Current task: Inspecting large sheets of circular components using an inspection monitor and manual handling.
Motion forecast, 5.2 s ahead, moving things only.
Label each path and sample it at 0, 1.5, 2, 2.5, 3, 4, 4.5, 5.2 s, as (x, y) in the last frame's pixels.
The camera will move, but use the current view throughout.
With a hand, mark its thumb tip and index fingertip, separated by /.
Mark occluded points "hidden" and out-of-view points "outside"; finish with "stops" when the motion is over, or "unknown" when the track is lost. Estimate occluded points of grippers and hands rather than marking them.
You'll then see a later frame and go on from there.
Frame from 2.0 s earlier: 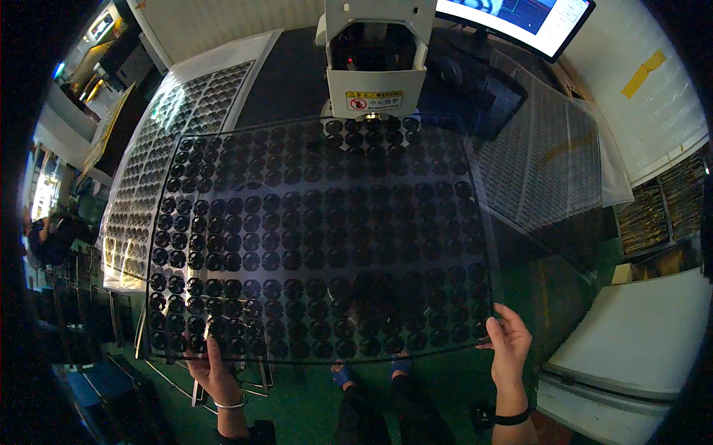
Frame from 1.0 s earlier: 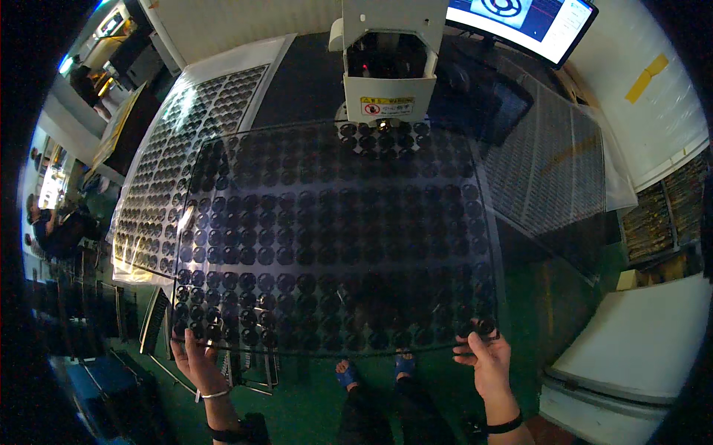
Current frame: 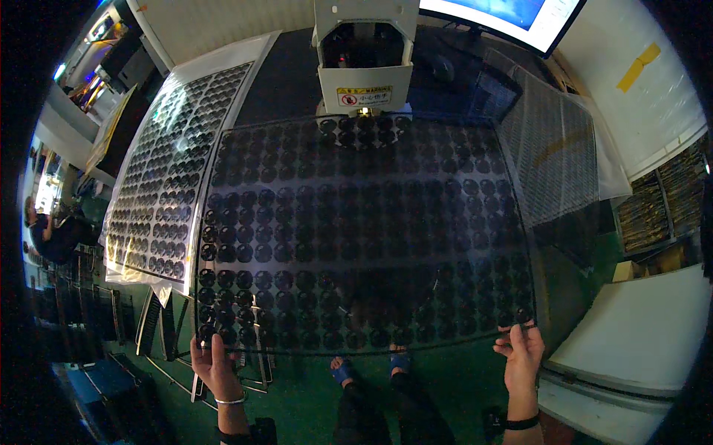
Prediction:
large transparent sheet printed with black circles: (363, 225) (363, 220) (397, 233) (408, 223) (407, 220) (406, 217) (420, 228) (447, 225)
left hand: (213, 335)/(209, 330) (207, 331)/(198, 317) (235, 345)/(226, 331) (245, 329)/(235, 314) (244, 324)/(235, 310) (243, 325)/(231, 309) (258, 334)/(249, 318) (289, 324)/(280, 306)
right hand: (518, 326)/(515, 323) (511, 322)/(508, 317) (539, 333)/(542, 324) (546, 326)/(549, 317) (546, 323)/(549, 313) (543, 322)/(540, 316) (543, 327)/(548, 315) (563, 331)/(569, 318)

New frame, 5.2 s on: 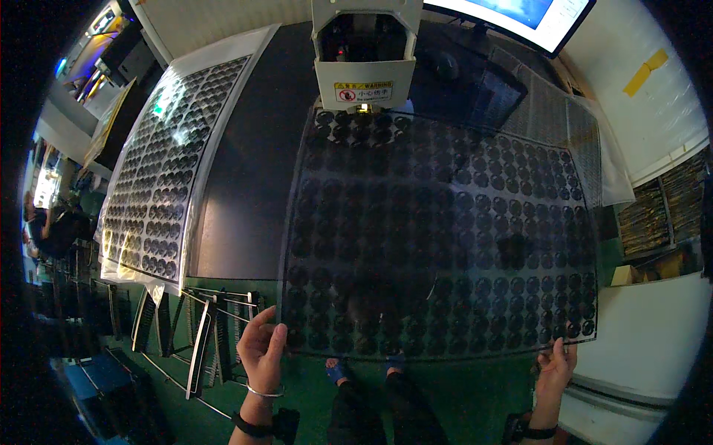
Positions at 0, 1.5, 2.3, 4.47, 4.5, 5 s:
large transparent sheet printed with black circles: (448, 229) (449, 225) (476, 238) (481, 233) (484, 234) (528, 296)
left hand: (282, 328)/(273, 309) (313, 357)/(295, 315) (337, 366)/(335, 304) (339, 361)/(311, 310) (336, 353)/(306, 304) (292, 334)/(285, 313)
right hand: (562, 339)/(568, 326) (566, 335)/(571, 322) (575, 353)/(579, 348) (576, 347)/(580, 338) (575, 349)/(580, 340) (590, 353)/(594, 338)

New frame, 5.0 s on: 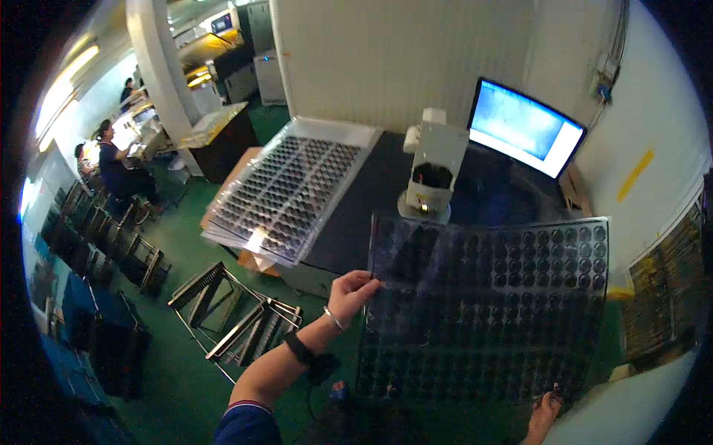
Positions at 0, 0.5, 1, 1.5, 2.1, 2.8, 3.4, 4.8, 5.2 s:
large transparent sheet printed with black circles: (488, 314) (441, 203) (404, 189) (416, 209) (428, 254) (335, 256) (352, 257) (363, 247) (364, 247)
left hand: (375, 283)/(373, 276) (185, 256)/(188, 240) (128, 296)/(122, 281) (140, 295)/(123, 267) (241, 232)/(246, 234) (251, 290)/(257, 290) (263, 298)/(258, 293) (271, 288)/(266, 280) (272, 288)/(265, 278)
right hand: (550, 392)/(556, 384) (538, 310)/(543, 298) (529, 287)/(539, 272) (543, 292)/(557, 274) (598, 197)/(597, 185) (413, 328)/(417, 325) (427, 329)/(427, 326) (438, 310)/(445, 305) (438, 309)/(446, 303)

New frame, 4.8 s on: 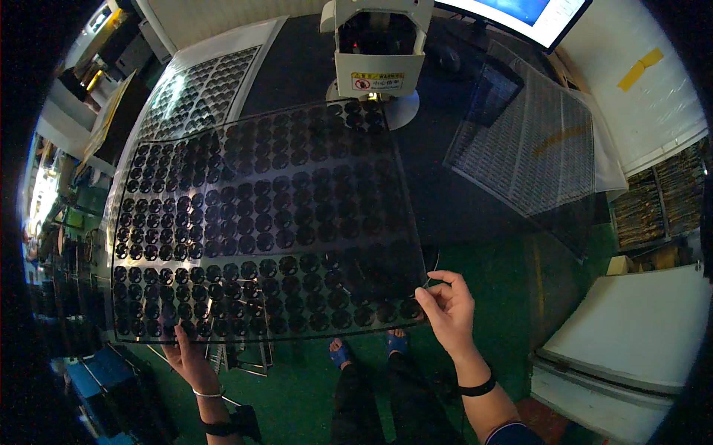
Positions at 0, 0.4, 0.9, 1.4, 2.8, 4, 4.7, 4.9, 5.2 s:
large transparent sheet printed with black circles: (264, 220) (265, 218) (265, 218) (265, 217) (289, 210) (290, 206) (332, 215) (337, 211) (339, 203)
left hand: (177, 330)/(168, 319) (178, 330)/(167, 316) (179, 330)/(167, 316) (177, 330)/(168, 318) (194, 316)/(179, 301) (193, 314)/(179, 301) (193, 324)/(183, 313) (195, 322)/(184, 311) (196, 314)/(183, 303)
right hand: (421, 291)/(431, 276) (421, 289)/(432, 273) (422, 290)/(431, 273) (421, 289)/(431, 274) (452, 292)/(463, 277) (454, 288)/(465, 273) (488, 309)/(504, 292) (496, 303)/(511, 287) (497, 292)/(510, 279)

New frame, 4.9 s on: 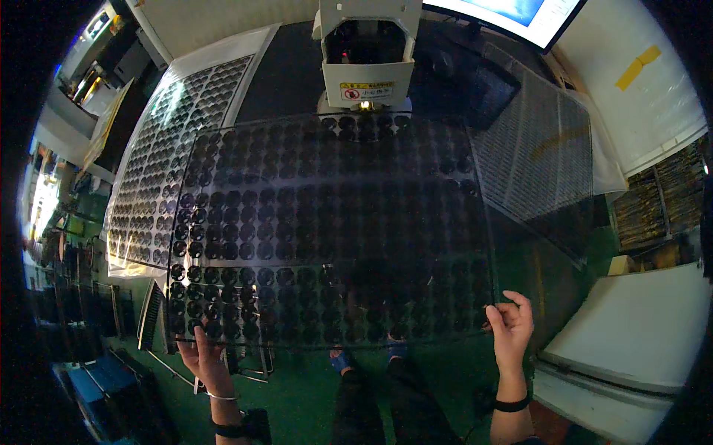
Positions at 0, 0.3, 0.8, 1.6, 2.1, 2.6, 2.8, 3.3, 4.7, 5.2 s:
large transparent sheet printed with black circles: (330, 222) (332, 215) (332, 213) (332, 210) (333, 211) (364, 227) (378, 228) (380, 216) (377, 211) (379, 210)
left hand: (196, 331)/(185, 320) (197, 323)/(184, 312) (198, 320)/(187, 309) (198, 317)/(186, 307) (196, 319)/(189, 309) (204, 328)/(205, 318) (218, 329)/(215, 320) (219, 313)/(217, 303) (219, 306)/(216, 297) (217, 308)/(213, 295)
right hand: (490, 310)/(505, 294) (491, 299)/(504, 286) (491, 296)/(504, 283) (493, 293)/(505, 279) (494, 299)/(502, 284) (521, 317)/(523, 307) (531, 318)/(533, 307) (534, 303)/(537, 292) (535, 297)/(537, 285) (534, 304)/(538, 287)

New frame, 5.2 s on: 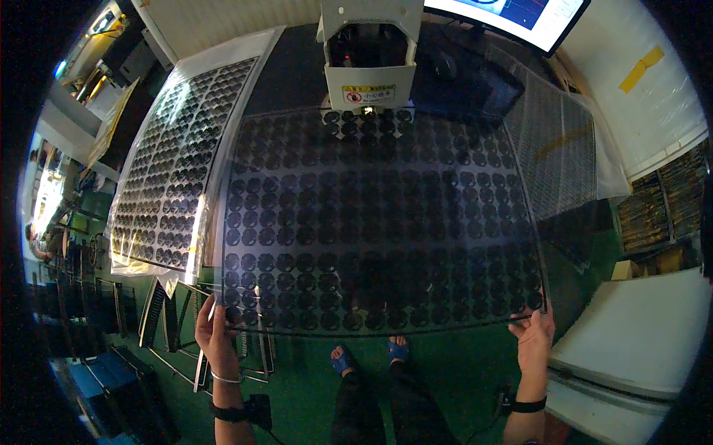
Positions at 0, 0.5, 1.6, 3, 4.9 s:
large transparent sheet printed with black circles: (381, 212) (395, 221) (424, 215) (472, 223) (450, 285)
left hand: (218, 308)/(214, 294) (232, 323)/(222, 307) (263, 313)/(252, 294) (317, 352)/(284, 297) outside
right hand: (536, 309)/(540, 291) (522, 319)/(526, 305) (548, 312)/(554, 297) (554, 311)/(552, 297) (568, 288)/(568, 271)

